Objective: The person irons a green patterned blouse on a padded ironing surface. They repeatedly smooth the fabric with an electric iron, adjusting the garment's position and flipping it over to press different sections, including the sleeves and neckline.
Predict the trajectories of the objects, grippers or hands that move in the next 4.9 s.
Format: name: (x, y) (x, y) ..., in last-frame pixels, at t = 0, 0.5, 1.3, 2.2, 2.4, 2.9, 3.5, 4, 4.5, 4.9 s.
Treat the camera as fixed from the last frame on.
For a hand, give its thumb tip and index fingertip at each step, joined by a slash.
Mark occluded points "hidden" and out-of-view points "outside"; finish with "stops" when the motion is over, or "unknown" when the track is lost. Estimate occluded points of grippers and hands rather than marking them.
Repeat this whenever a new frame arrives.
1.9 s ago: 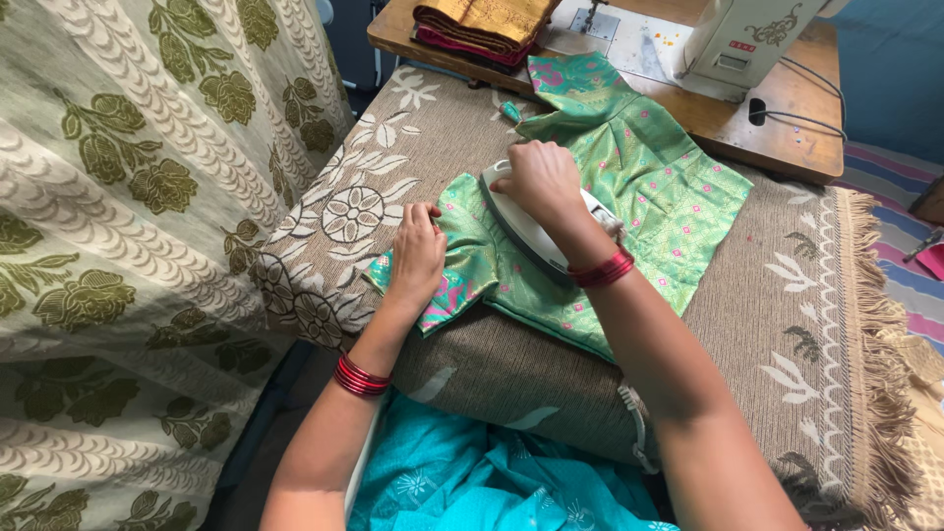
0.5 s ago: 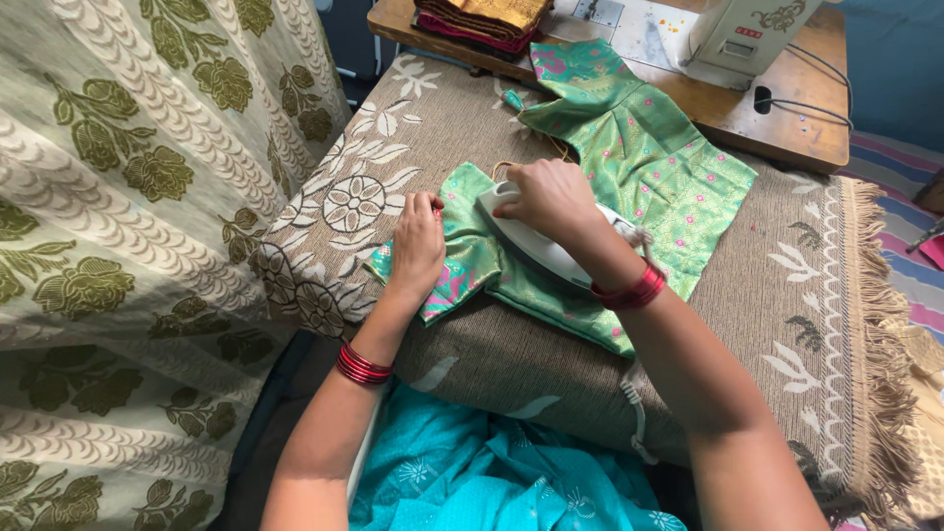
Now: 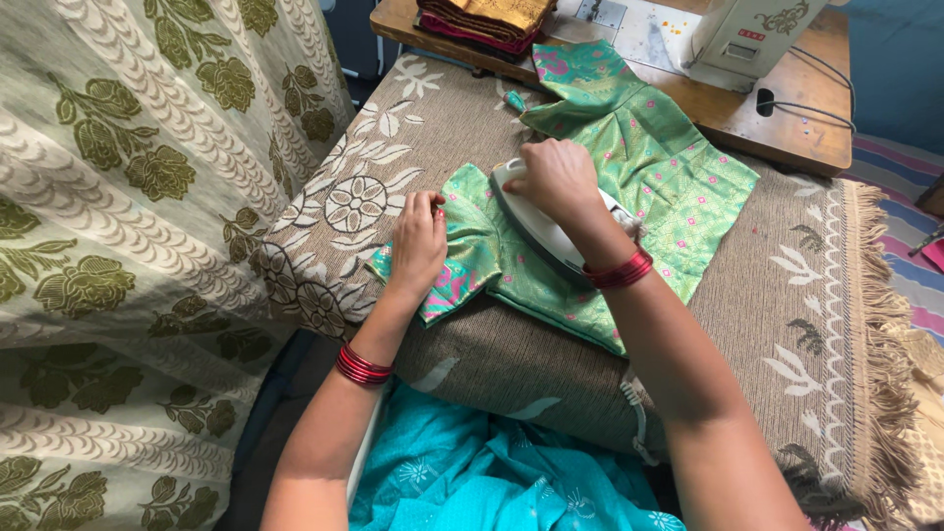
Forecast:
white and grey electric iron: (562, 221) (547, 212) (544, 216) (512, 194) (536, 209) (545, 212) (554, 215) (596, 234) (613, 247) (608, 228)
left hand: (441, 211)/(438, 201) (434, 226)/(433, 196) (442, 215)/(430, 198) (443, 218)/(431, 202) (441, 215)/(431, 201) (444, 216)/(433, 202) (444, 214)/(435, 203) (481, 229)/(475, 189) (482, 232)/(471, 193) (480, 232)/(469, 193)
right hand: (505, 188)/(531, 170) (488, 188)/(516, 169) (484, 202)/(505, 177) (453, 177)/(478, 156) (475, 197)/(495, 169) (483, 196)/(506, 174) (496, 193)/(515, 170) (539, 198)/(567, 181) (551, 217)/(579, 197) (549, 197)/(574, 176)

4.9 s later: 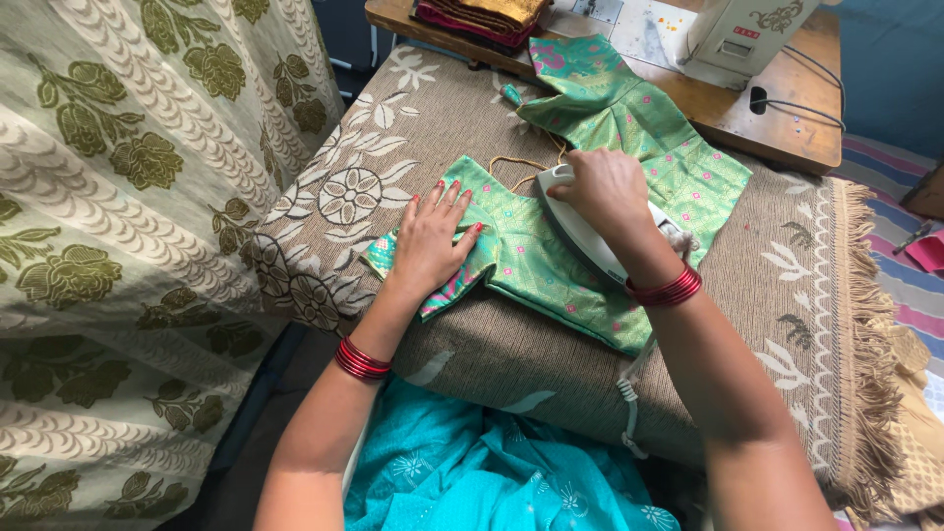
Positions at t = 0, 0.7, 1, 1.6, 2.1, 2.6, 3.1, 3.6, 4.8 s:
white and grey electric iron: (606, 227) (572, 213) (530, 199) (577, 231) (536, 206) (571, 230) (531, 207) (582, 230) (546, 220)
left hand: (478, 230)/(467, 190) (474, 224)/(450, 178) (472, 222)/(443, 175) (473, 224)/(446, 177) (471, 224)/(444, 177) (472, 224)/(442, 178) (473, 224)/(440, 176) (472, 223)/(446, 184) (472, 224)/(432, 170)
right hand: (548, 195)/(573, 175) (511, 198)/(530, 173) (476, 181)/(494, 157) (522, 226)/(528, 197) (479, 190)/(499, 164) (515, 226)/(522, 199) (475, 188)/(491, 164) (522, 224)/(530, 194) (487, 204)/(497, 179)

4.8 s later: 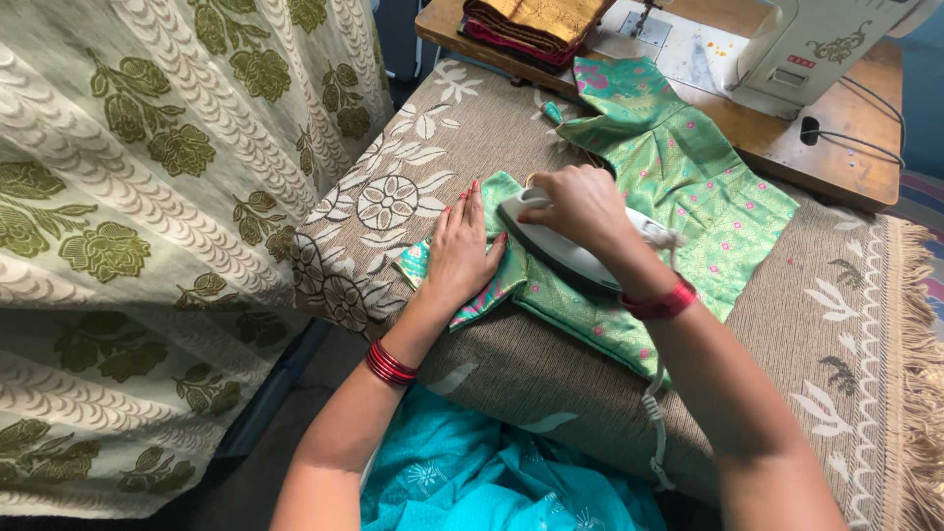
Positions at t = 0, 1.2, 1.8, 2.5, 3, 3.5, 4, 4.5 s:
white and grey electric iron: (580, 240) (556, 219) (611, 256) (555, 221) (598, 240) (560, 222) (673, 260) (659, 246)
left hand: (504, 237)/(469, 182) (504, 239)/(468, 183) (504, 237)/(470, 185) (501, 236)/(467, 184) (500, 235)/(466, 185) (501, 235)/(474, 186) (501, 235)/(477, 194) (523, 256)/(533, 226)
right hand: (521, 219)/(533, 195) (498, 195)/(522, 177) (551, 247)/(560, 220) (501, 200)/(518, 175) (544, 226)/(558, 202) (506, 201)/(522, 176) (609, 235)/(626, 208) (597, 220)/(608, 193)

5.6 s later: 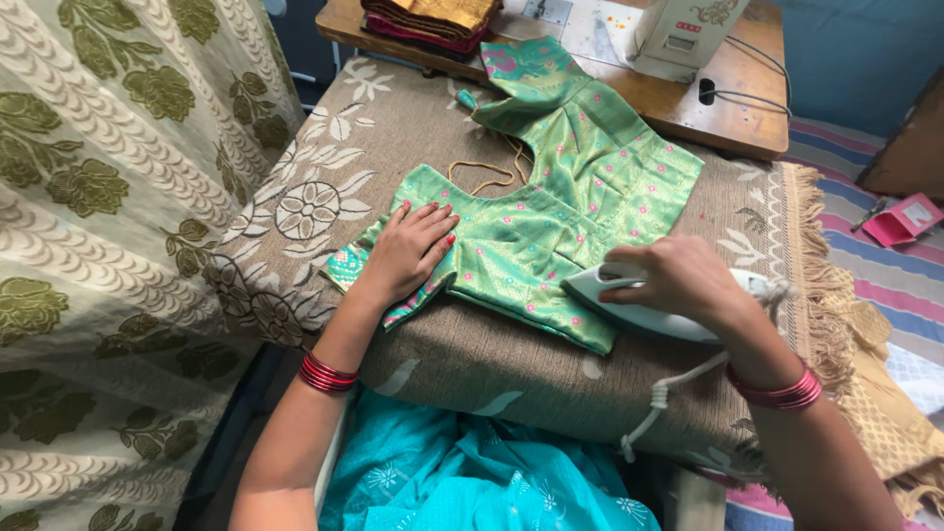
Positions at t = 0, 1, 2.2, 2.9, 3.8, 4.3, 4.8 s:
white and grey electric iron: (664, 302) (649, 311) (654, 300) (675, 280) (698, 245) (700, 201) (698, 239)
left hand: (449, 242)/(455, 216) (524, 295)/(533, 249) (517, 289)/(525, 237) (581, 349)/(594, 323) (577, 346)/(593, 329) (576, 343)/(591, 325) (586, 342)/(599, 322)
right hand: (604, 301)/(609, 269) (580, 287)/(600, 261) (588, 280)/(603, 254) (614, 244)/(642, 218) (644, 233)/(659, 196) (647, 163)/(681, 137) (641, 229)/(659, 190)

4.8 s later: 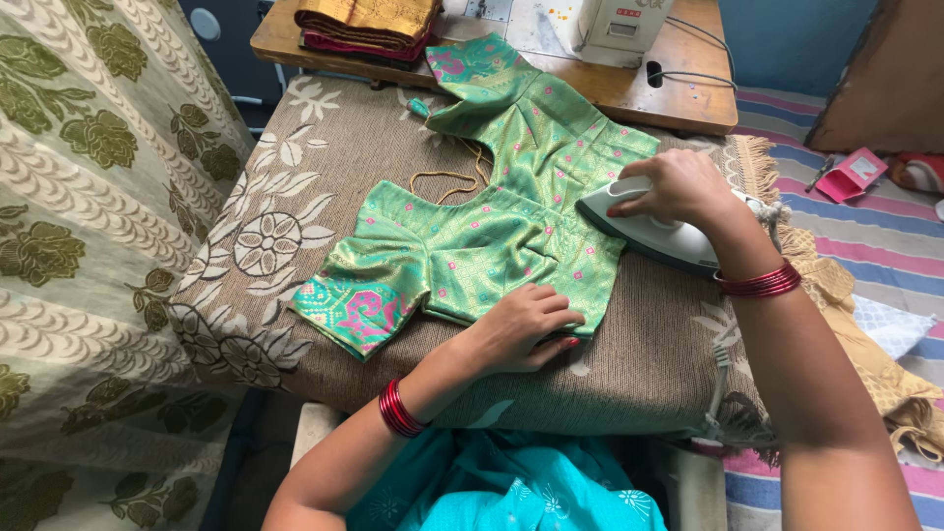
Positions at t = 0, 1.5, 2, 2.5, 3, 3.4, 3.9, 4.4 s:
white and grey electric iron: (668, 226) (688, 173) (662, 211) (607, 179) (660, 205) (660, 174) (649, 200) (665, 172)
left hand: (569, 346)/(580, 324) (564, 339)/(603, 307) stops
right hand: (611, 222)/(624, 181) (632, 143)/(663, 114) (604, 209)/(615, 171) (557, 183)/(561, 151) (607, 214)/(609, 178) (602, 152)/(624, 121) (595, 209)/(601, 175) (611, 150)/(637, 117)

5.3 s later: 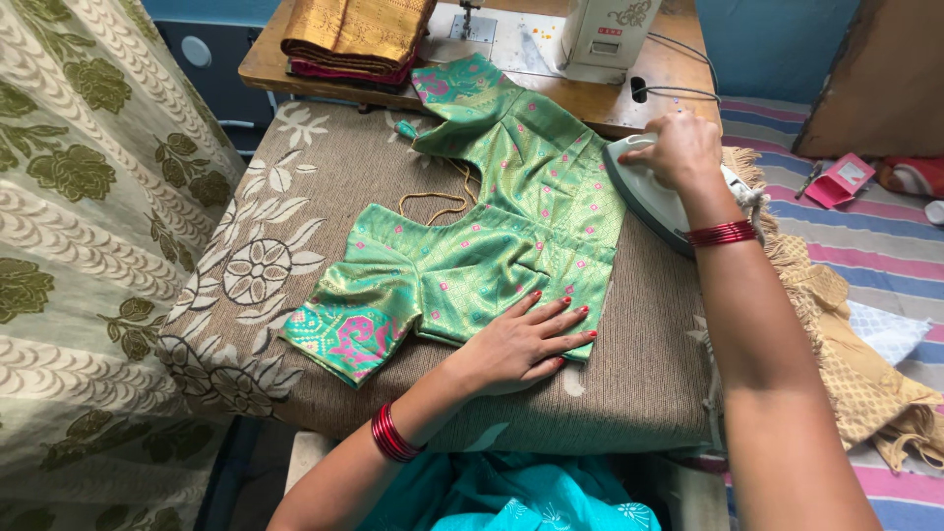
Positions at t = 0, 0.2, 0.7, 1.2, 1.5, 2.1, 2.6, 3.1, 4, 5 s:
white and grey electric iron: (673, 190) (667, 198) (650, 203) (638, 214) (618, 209) (626, 213) (642, 195) (642, 217) (668, 199) (546, 228)
left hand: (562, 364)/(595, 332) (561, 363)/(596, 331) (559, 362)/(593, 328) (562, 360)/(596, 328) (560, 361)/(595, 328) (561, 361)/(596, 328) (560, 361)/(597, 328) (563, 362)/(599, 332) (562, 363)/(596, 333) (557, 381)/(593, 356)
right hand: (616, 165)/(648, 134) (610, 184)/(630, 151) (592, 187)/(605, 157) (590, 222)/(590, 184) (567, 217)/(571, 181) (573, 217)/(581, 181) (587, 179)/(604, 148) (589, 218)/(597, 180) (613, 181)/(636, 148) (490, 223)/(503, 192)

